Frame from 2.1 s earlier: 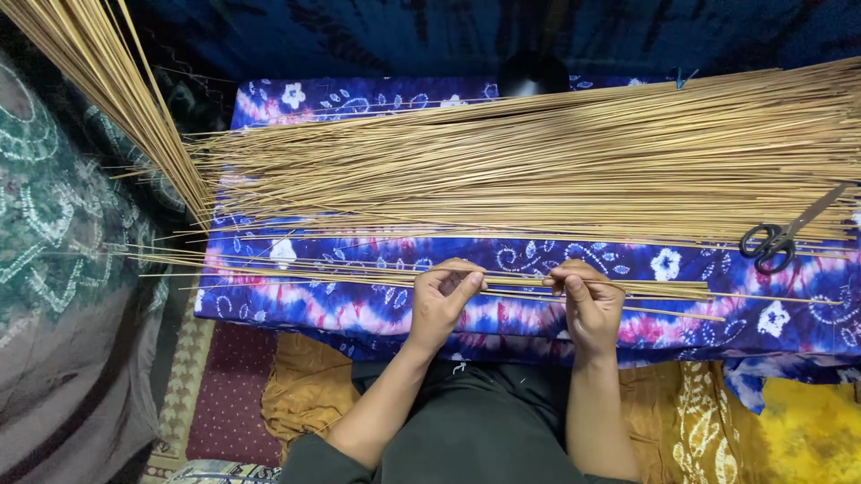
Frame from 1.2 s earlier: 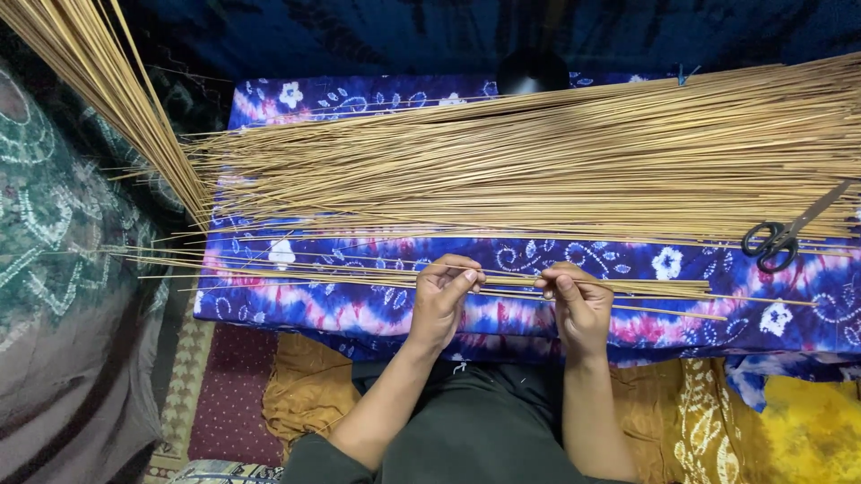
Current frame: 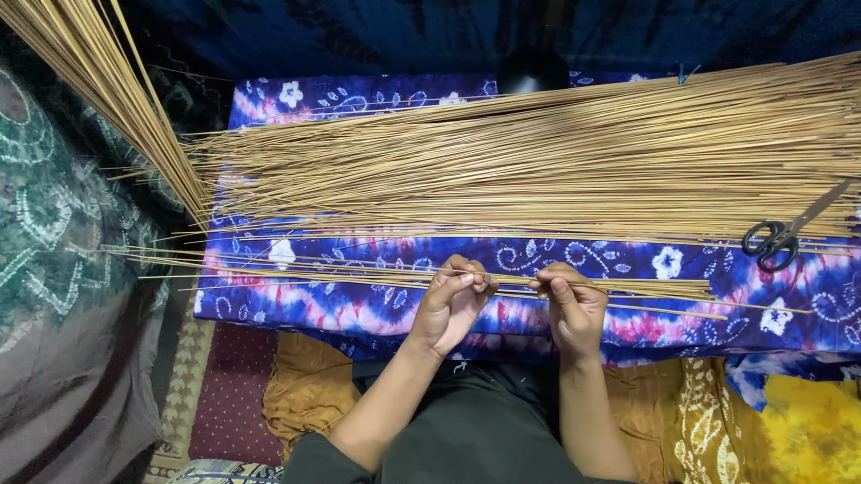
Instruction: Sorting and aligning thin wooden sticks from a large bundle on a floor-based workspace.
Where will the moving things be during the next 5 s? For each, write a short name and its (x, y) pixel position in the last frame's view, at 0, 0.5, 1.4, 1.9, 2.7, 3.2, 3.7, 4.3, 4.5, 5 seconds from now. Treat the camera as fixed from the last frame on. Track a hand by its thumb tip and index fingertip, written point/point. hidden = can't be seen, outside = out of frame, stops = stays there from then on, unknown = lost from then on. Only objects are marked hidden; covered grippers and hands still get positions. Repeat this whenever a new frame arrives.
thin wooden stick: (451, 272) (451, 273) (454, 276) (453, 274) (446, 276) (432, 282) (443, 273) stops
left hand: (472, 276)/(471, 269) (469, 278)/(469, 271) (473, 280)/(469, 276) (475, 278)/(472, 275) (483, 280)/(486, 279) (482, 282)/(485, 286) (478, 279)/(483, 281) (476, 279)/(479, 283) (477, 279)/(479, 286) (482, 282)/(487, 288)

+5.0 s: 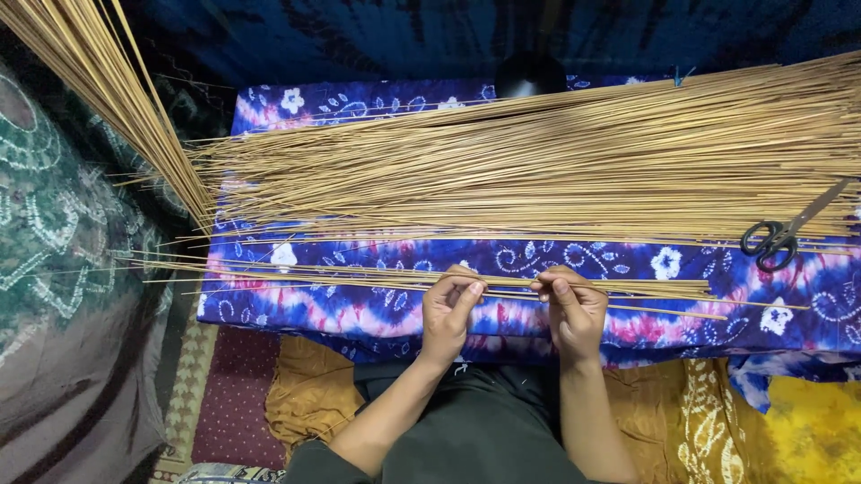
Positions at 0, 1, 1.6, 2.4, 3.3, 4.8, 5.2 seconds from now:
thin wooden stick: (441, 274) (444, 235) (443, 261) (447, 270) (446, 265) (447, 275) (447, 266)
left hand: (481, 282)/(487, 289) (507, 331)/(504, 342) (472, 276)/(471, 272) (472, 277)/(475, 286) (429, 269)/(430, 276) (465, 279)/(465, 283) (460, 279)/(458, 284)
right hand: (558, 281)/(543, 277) (573, 278)/(557, 273) (568, 287)/(552, 281) (569, 290)/(553, 285) (578, 287)/(562, 282) (567, 290)/(549, 286) (574, 288)/(557, 282)

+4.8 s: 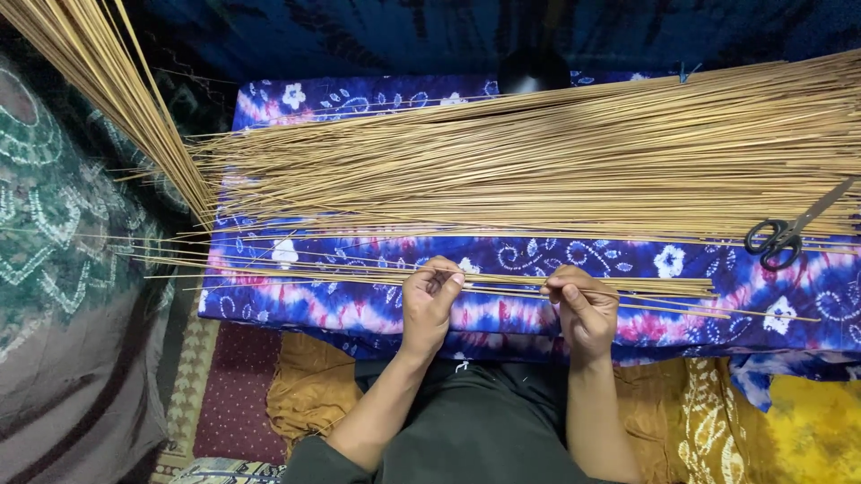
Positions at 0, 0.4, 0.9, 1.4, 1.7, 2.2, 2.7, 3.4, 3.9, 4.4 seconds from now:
left hand: (465, 276)/(465, 280) (460, 276)/(458, 281) (455, 276)/(457, 274) (436, 268)/(438, 275) (453, 270)/(461, 267) (496, 285)/(497, 284) (478, 280)/(479, 283) (481, 279)/(482, 278) (480, 283)/(478, 287) (492, 293)/(489, 298)

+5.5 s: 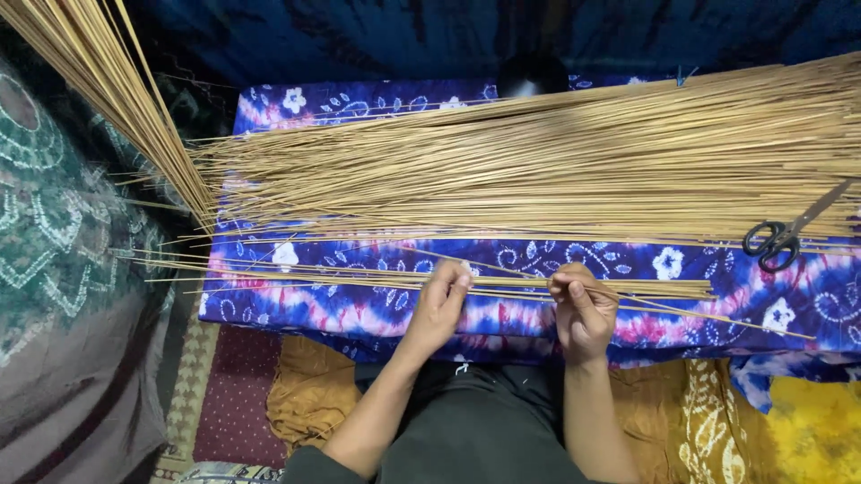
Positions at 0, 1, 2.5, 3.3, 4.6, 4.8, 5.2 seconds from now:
thin wooden stick: (441, 255) (428, 270) (431, 281) hidden hidden hidden hidden
left hand: (466, 278)/(473, 283) (471, 262)/(481, 267) (426, 285)/(431, 280) (463, 239)/(467, 231) (432, 198)/(439, 191) (414, 187)/(420, 180) (334, 170)/(305, 168)
right hand: (572, 284)/(556, 279) (561, 270)/(540, 269) (580, 291)/(578, 288) (557, 232)/(558, 220) (605, 198)/(599, 196) (599, 188)/(591, 185) (612, 183)/(603, 178)

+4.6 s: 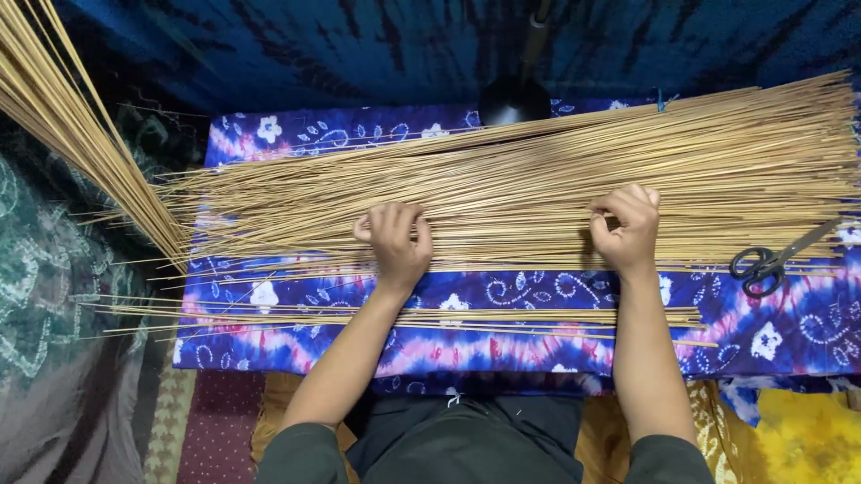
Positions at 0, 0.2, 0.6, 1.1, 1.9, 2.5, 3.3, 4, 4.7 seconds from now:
thin wooden stick: (484, 206) (486, 200) (481, 192) (473, 178) (465, 203) (455, 209) (445, 223) (434, 211) (431, 218)
left hand: (419, 219)/(426, 212) (400, 209)/(407, 203) (316, 196)/(284, 195) (375, 207)/(374, 207) (402, 199)/(419, 197) (413, 206)/(426, 207) (435, 225)/(449, 228) (373, 198)/(402, 207) (441, 212)/(452, 213)
right hand: (593, 213)/(586, 212) (586, 205)/(578, 202) (599, 199)/(591, 195) (585, 192)/(581, 187) (555, 207)/(545, 207) (591, 187)/(595, 186) (636, 180)/(642, 171) (625, 193)/(603, 197) (556, 208)/(540, 211)

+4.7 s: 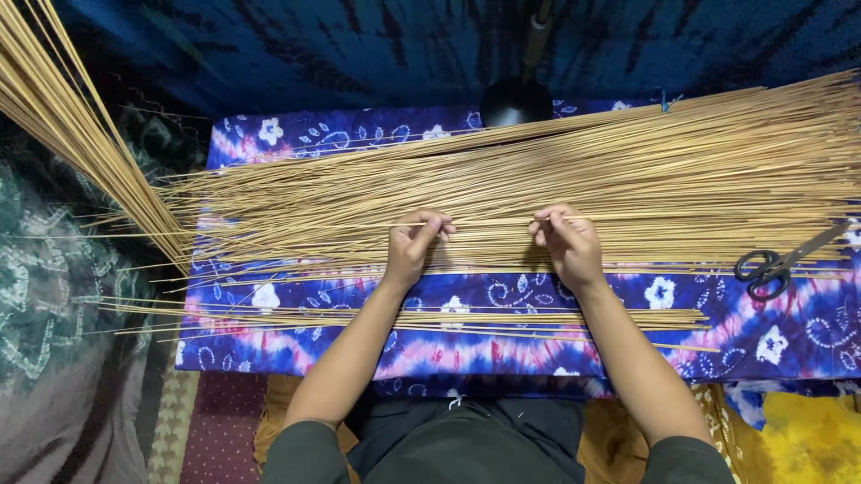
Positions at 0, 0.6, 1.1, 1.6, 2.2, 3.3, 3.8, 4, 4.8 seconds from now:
thin wooden stick: (430, 223) (427, 215) (424, 217) (425, 218) (426, 223) (432, 235) (432, 248) stops
left hand: (441, 217)/(452, 218) (424, 209)/(434, 209) (432, 213)/(439, 211) (429, 210)/(438, 212) (450, 225)/(451, 222) (465, 237)/(465, 232) (464, 245)/(458, 243) stops
right hand: (556, 213)/(540, 215) (591, 203)/(578, 205) (579, 207)/(566, 203) (576, 208)/(562, 205) (545, 222)/(531, 216) (523, 240)/(512, 236) stops

